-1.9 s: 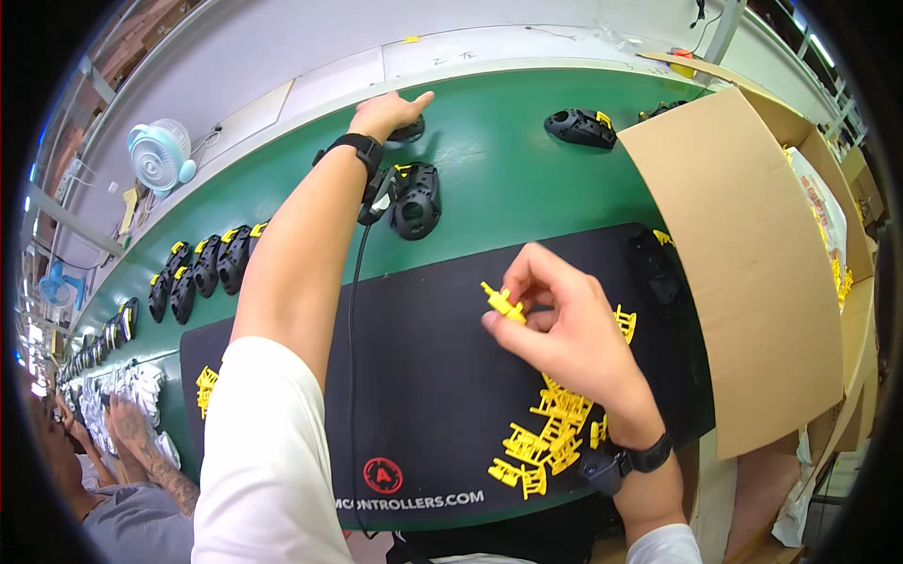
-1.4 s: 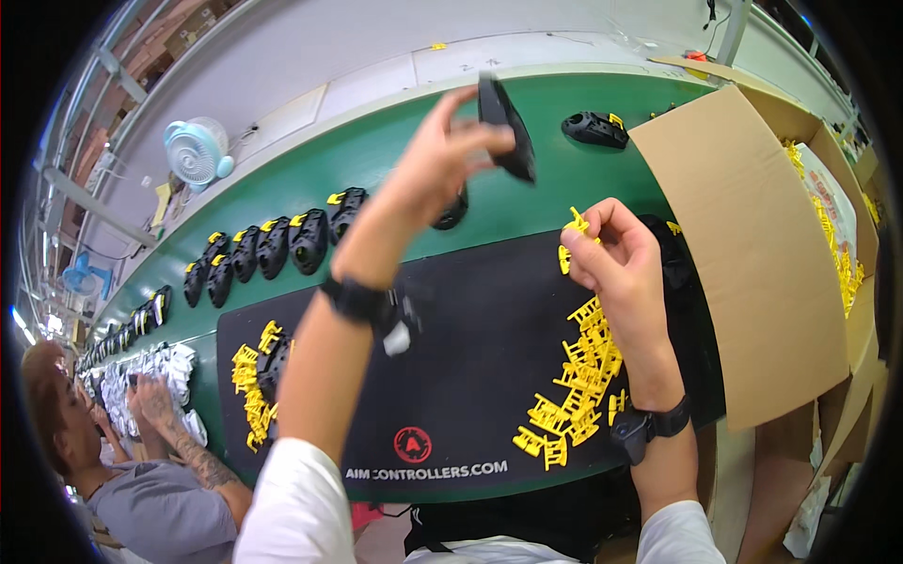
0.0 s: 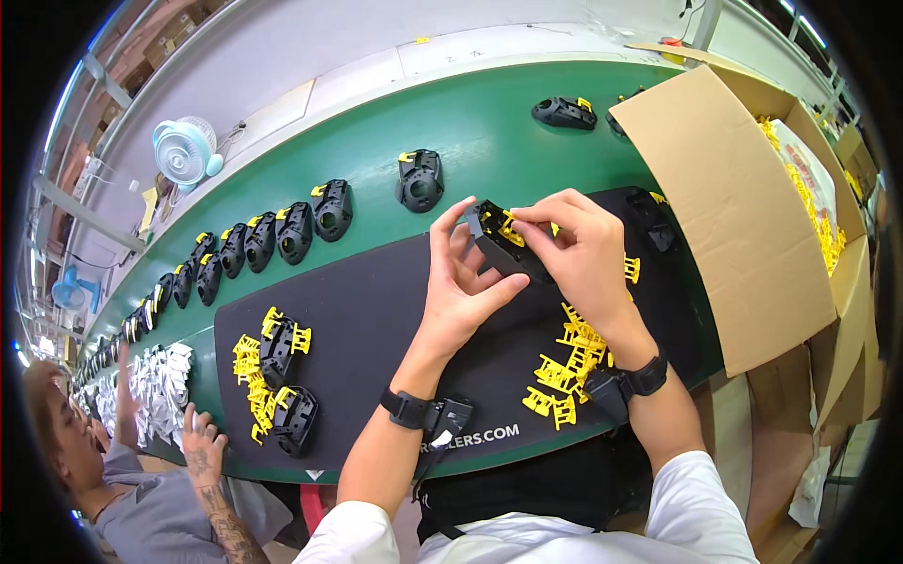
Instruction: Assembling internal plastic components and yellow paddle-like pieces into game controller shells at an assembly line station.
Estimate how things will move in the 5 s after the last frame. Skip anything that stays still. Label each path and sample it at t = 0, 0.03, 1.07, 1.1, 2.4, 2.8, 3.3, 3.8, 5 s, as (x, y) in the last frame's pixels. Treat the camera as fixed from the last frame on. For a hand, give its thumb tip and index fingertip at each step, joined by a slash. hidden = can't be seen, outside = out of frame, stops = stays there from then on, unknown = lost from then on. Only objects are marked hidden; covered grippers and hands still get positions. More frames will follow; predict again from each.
black controller shell: (505, 243) (505, 241) (507, 246) (506, 246) (441, 177) (421, 175) (399, 173) stops
black controller shell: (564, 113) (564, 113) (564, 113) (564, 113) (564, 113) (564, 113) (563, 115) (513, 264) (474, 243)
yellow plastic paddle piece: hidden hidden hidden hidden hidden (587, 233) (573, 187) (516, 234) (515, 236)
left hand: (525, 282)/(472, 196) (525, 282)/(472, 196) (509, 272)/(474, 199) (506, 271)/(477, 199) (463, 183)/(431, 153) (510, 115)/(480, 95) (551, 113)/(526, 87) (512, 280)/(485, 201) (465, 242)/(465, 203)
right hand: (522, 225)/(519, 211) (522, 225)/(519, 211) (524, 225)/(512, 209) (524, 226)/(513, 209) (589, 231)/(602, 216) (588, 225)/(587, 220) (583, 185)/(584, 161) (527, 231)/(525, 212) (525, 231)/(523, 221)

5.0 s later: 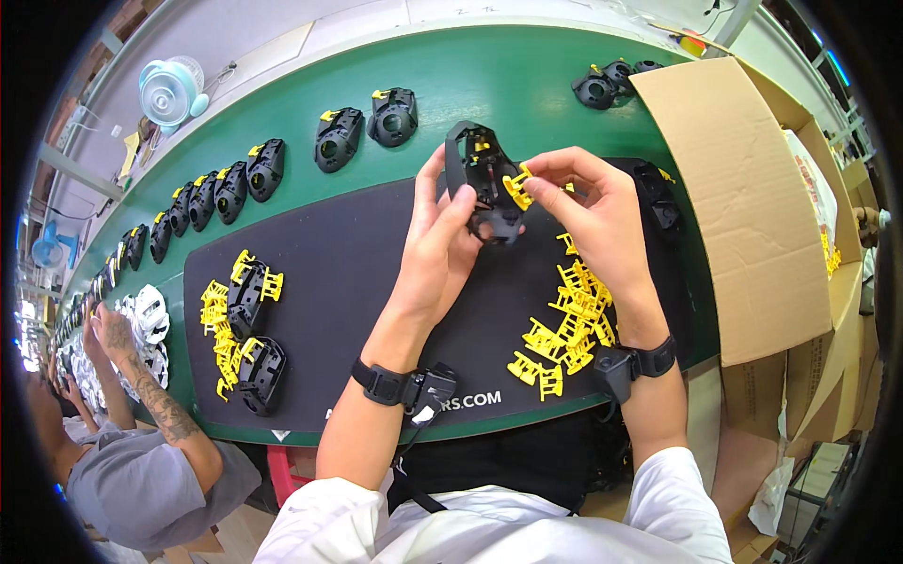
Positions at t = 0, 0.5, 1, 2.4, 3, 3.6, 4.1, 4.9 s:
black controller shell: (483, 180) (499, 194) (498, 202) (460, 103) (441, 102) stops
black controller shell: (594, 90) (594, 90) (594, 90) (594, 90) (572, 81) (513, 197) (510, 203) (454, 219)
yellow plastic paddle piece: (518, 188) (515, 185) (505, 201) hidden hidden hidden hidden hidden
yellow plastic paddle piece: hidden hidden hidden (562, 182) (604, 143) (514, 180) (507, 196) (479, 225)
left hand: (464, 187)/(466, 147) (518, 221)/(477, 156) (476, 195)/(467, 152) (470, 123)/(443, 83) (559, 98)/(524, 66) (518, 254)/(465, 151) (517, 255)/(465, 152) (412, 196)/(473, 182)
right hand: (530, 184)/(528, 173) (533, 177)/(532, 163) (523, 183)/(516, 172) (555, 185)/(557, 167) (604, 136)/(592, 131) (524, 186)/(517, 162) (521, 190)/(524, 179) (489, 263)/(493, 226)

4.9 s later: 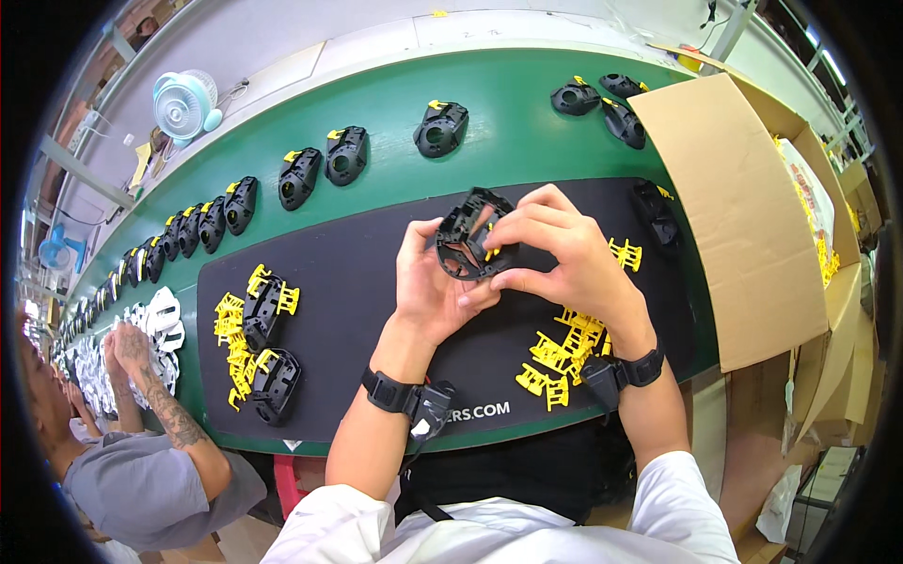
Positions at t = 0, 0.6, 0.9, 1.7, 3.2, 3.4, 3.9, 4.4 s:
black controller shell: (473, 234) (474, 211) (481, 127) (431, 119) stops
black controller shell: (574, 97) (574, 97) (574, 97) (552, 135) (484, 225) (479, 229) (471, 211) (463, 132)
yellow plastic paddle piece: (491, 243) (474, 218) hidden hidden hidden hidden hidden hidden
yellow plastic paddle piece: (626, 255) (626, 255) (571, 248) (588, 177) (512, 212) (507, 238) (516, 226) hidden
left hand: (427, 216)/(485, 203) (444, 194)/(467, 179) (485, 152)/(463, 108) (547, 144)/(537, 106) (462, 222)/(498, 191) (442, 207)/(501, 220) (463, 172)/(508, 194) (577, 122)/(555, 90)
right hand: (500, 278)/(504, 243) (524, 224)/(528, 195) (572, 251)/(565, 239) (597, 175)/(593, 163) (509, 225)/(521, 201) (505, 272)/(510, 236) (516, 249)/(519, 217) (606, 255)/(600, 237)

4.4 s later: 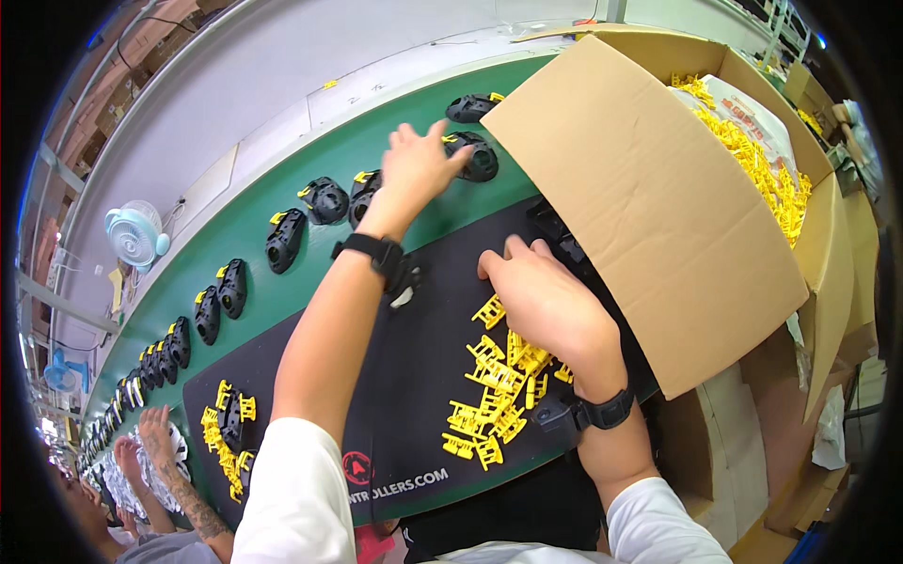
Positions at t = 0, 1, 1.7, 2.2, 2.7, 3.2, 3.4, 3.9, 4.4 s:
black controller shell: (473, 155) (371, 315) (364, 334) (364, 338) (343, 331) (355, 321) (375, 281) (367, 227) (348, 231)
black controller shell: (473, 109) (473, 109) (473, 109) (473, 109) (473, 109) (473, 109) (473, 109) (473, 109) (447, 125)
yellow plastic paddle piece: hidden (405, 290) (405, 315) (403, 318) (392, 320) (396, 320) (412, 278) hidden hidden
left hand: (462, 155)/(434, 128) (425, 341)/(359, 249) (371, 336)/(379, 256) (369, 332)/(384, 254) (327, 290)/(392, 263) (337, 269)/(397, 270) (353, 229)/(410, 241) (380, 202)/(370, 192) (438, 138)/(430, 106)
right hand: (516, 294)/(504, 276) (409, 270)/(410, 263) (396, 306)/(405, 290) (403, 321)/(411, 297) (408, 357)/(397, 320) (397, 344)/(396, 317) (406, 310)/(406, 284) (455, 321)/(462, 286) (476, 307)/(459, 295)

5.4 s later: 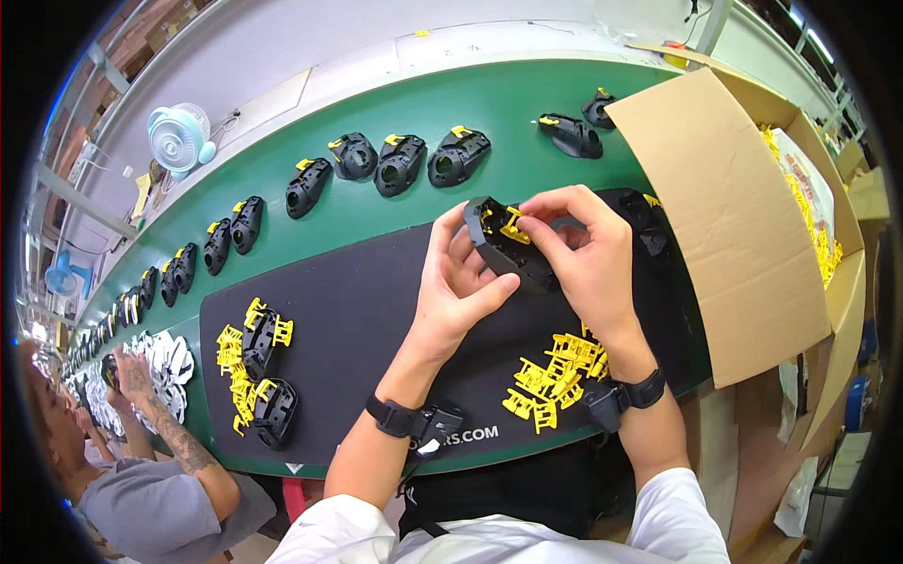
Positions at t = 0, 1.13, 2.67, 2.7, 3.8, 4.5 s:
black controller shell: (508, 244) (469, 257) (459, 152) stops
black controller shell: (570, 135) (570, 135) (538, 144) (536, 146) (492, 257) (472, 266)
yellow plastic paddle piece: (514, 226) (495, 270) hidden hidden hidden hidden
yellow plastic paddle piece: hidden hidden (578, 186) (582, 185) (504, 252) (497, 276)
left hand: (516, 281)/(477, 199) (428, 226)/(491, 217) (542, 148)/(518, 101) (537, 150)/(502, 106) (474, 246)/(477, 197) (441, 227)/(490, 250)
right hand: (527, 220)/(528, 205) (492, 298)/(502, 265) (579, 185)/(578, 170) (581, 183)/(581, 167) (506, 242)/(509, 234) (485, 303)/(498, 272)

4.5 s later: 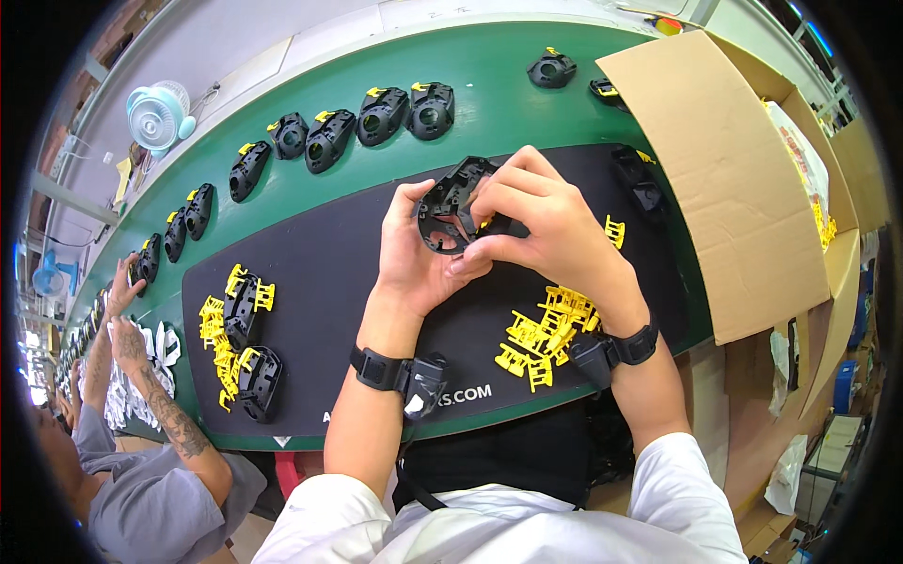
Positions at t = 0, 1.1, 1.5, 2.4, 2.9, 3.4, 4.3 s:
black controller shell: (459, 207) (459, 102) stops
black controller shell: (552, 69) (542, 63) (512, 60) (470, 193) (476, 194) (476, 200) (444, 205)
yellow plastic paddle piece: hidden (503, 321) (506, 225) (490, 186) (487, 181) (481, 190) (468, 207)
left hand: (425, 174)/(477, 197) (557, 83)/(527, 53) (531, 54)/(512, 48) (483, 226)/(437, 154) (496, 232)/(439, 152) (502, 238)/(441, 156) (399, 195)/(455, 167)
right hand: (472, 252)/(485, 219) (517, 314)/(508, 299) (526, 230)/(526, 218) (496, 185)/(491, 163) (497, 176)/(501, 156) (493, 183)/(493, 165) (469, 237)/(480, 206)

